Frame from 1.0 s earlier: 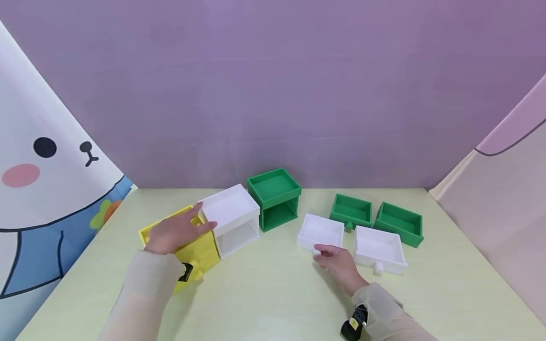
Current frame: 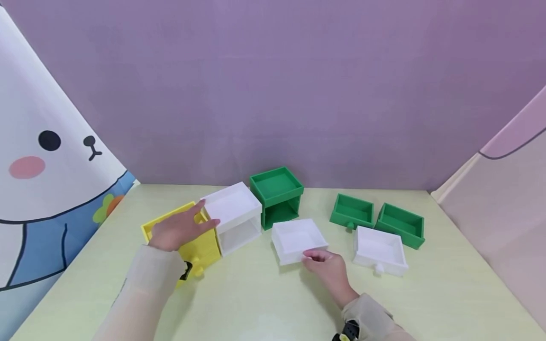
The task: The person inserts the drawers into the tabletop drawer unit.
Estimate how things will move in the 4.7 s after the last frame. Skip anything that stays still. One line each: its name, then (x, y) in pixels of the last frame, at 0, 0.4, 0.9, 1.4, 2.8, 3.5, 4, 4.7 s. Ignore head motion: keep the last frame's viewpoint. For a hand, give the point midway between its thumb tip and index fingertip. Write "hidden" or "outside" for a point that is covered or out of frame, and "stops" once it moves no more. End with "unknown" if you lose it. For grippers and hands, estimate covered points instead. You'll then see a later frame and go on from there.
white drawer with knob: (299, 241) (278, 243) (254, 248) (249, 248) (246, 247) (245, 246) stops
right hand: (301, 259) (284, 264) (261, 267) (256, 267) (249, 264) (249, 265) (252, 261) (249, 256)

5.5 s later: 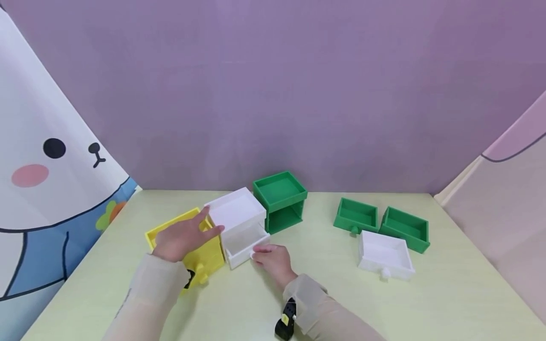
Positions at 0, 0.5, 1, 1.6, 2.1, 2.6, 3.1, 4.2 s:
right hand: (250, 254) (247, 251) (245, 248) (259, 250) (289, 258) (317, 272) (352, 278) (386, 274)

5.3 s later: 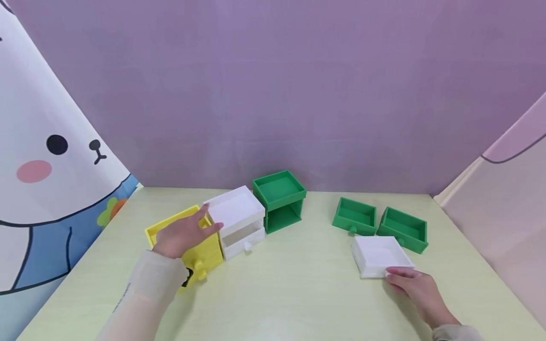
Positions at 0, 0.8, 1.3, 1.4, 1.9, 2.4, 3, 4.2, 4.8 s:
white drawer with knob: (382, 256) (359, 244) (323, 240) (314, 239) (286, 243) (266, 245) (257, 246) (252, 244) (251, 242)
right hand: (384, 275) (362, 265) (329, 260) (321, 260) (294, 262) (275, 263) (265, 265) (257, 264) (258, 261)

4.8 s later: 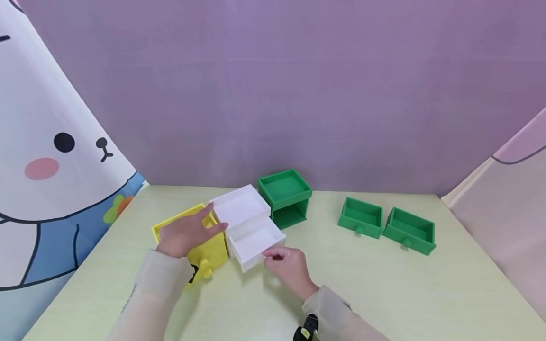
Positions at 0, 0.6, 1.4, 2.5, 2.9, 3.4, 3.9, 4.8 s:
white drawer with knob: (257, 242) (254, 238) (250, 233) (245, 234) (245, 234) (253, 230) stops
left hand: (218, 217) (218, 217) (218, 217) (218, 217) (218, 218) (218, 217) (231, 197) (262, 191)
right hand: (263, 260) (259, 254) (250, 243) (245, 235) (244, 235) (283, 232) (343, 231) (356, 229)

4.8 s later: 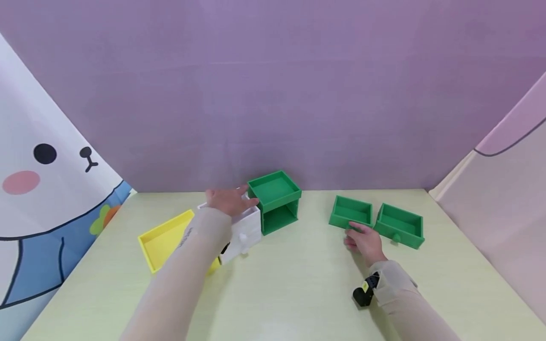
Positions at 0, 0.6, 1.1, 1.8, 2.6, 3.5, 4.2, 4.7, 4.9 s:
green drawer with knob: (351, 212) (351, 213) (347, 219) (312, 227) (290, 230) stops
right hand: (347, 227) (346, 228) (347, 231) (321, 242) (299, 243) (296, 240) stops

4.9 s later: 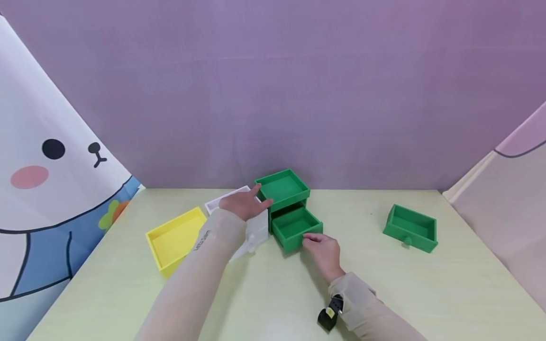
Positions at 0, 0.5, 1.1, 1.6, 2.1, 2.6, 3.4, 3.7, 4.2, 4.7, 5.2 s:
green drawer with knob: (296, 228) (295, 230) (293, 227) (293, 225) (293, 225) (291, 224) (289, 221) stops
right hand: (302, 240) (300, 244) (297, 241) (298, 240) (299, 240) (297, 237) (292, 231) (289, 228) (288, 226) (287, 225) (295, 223)

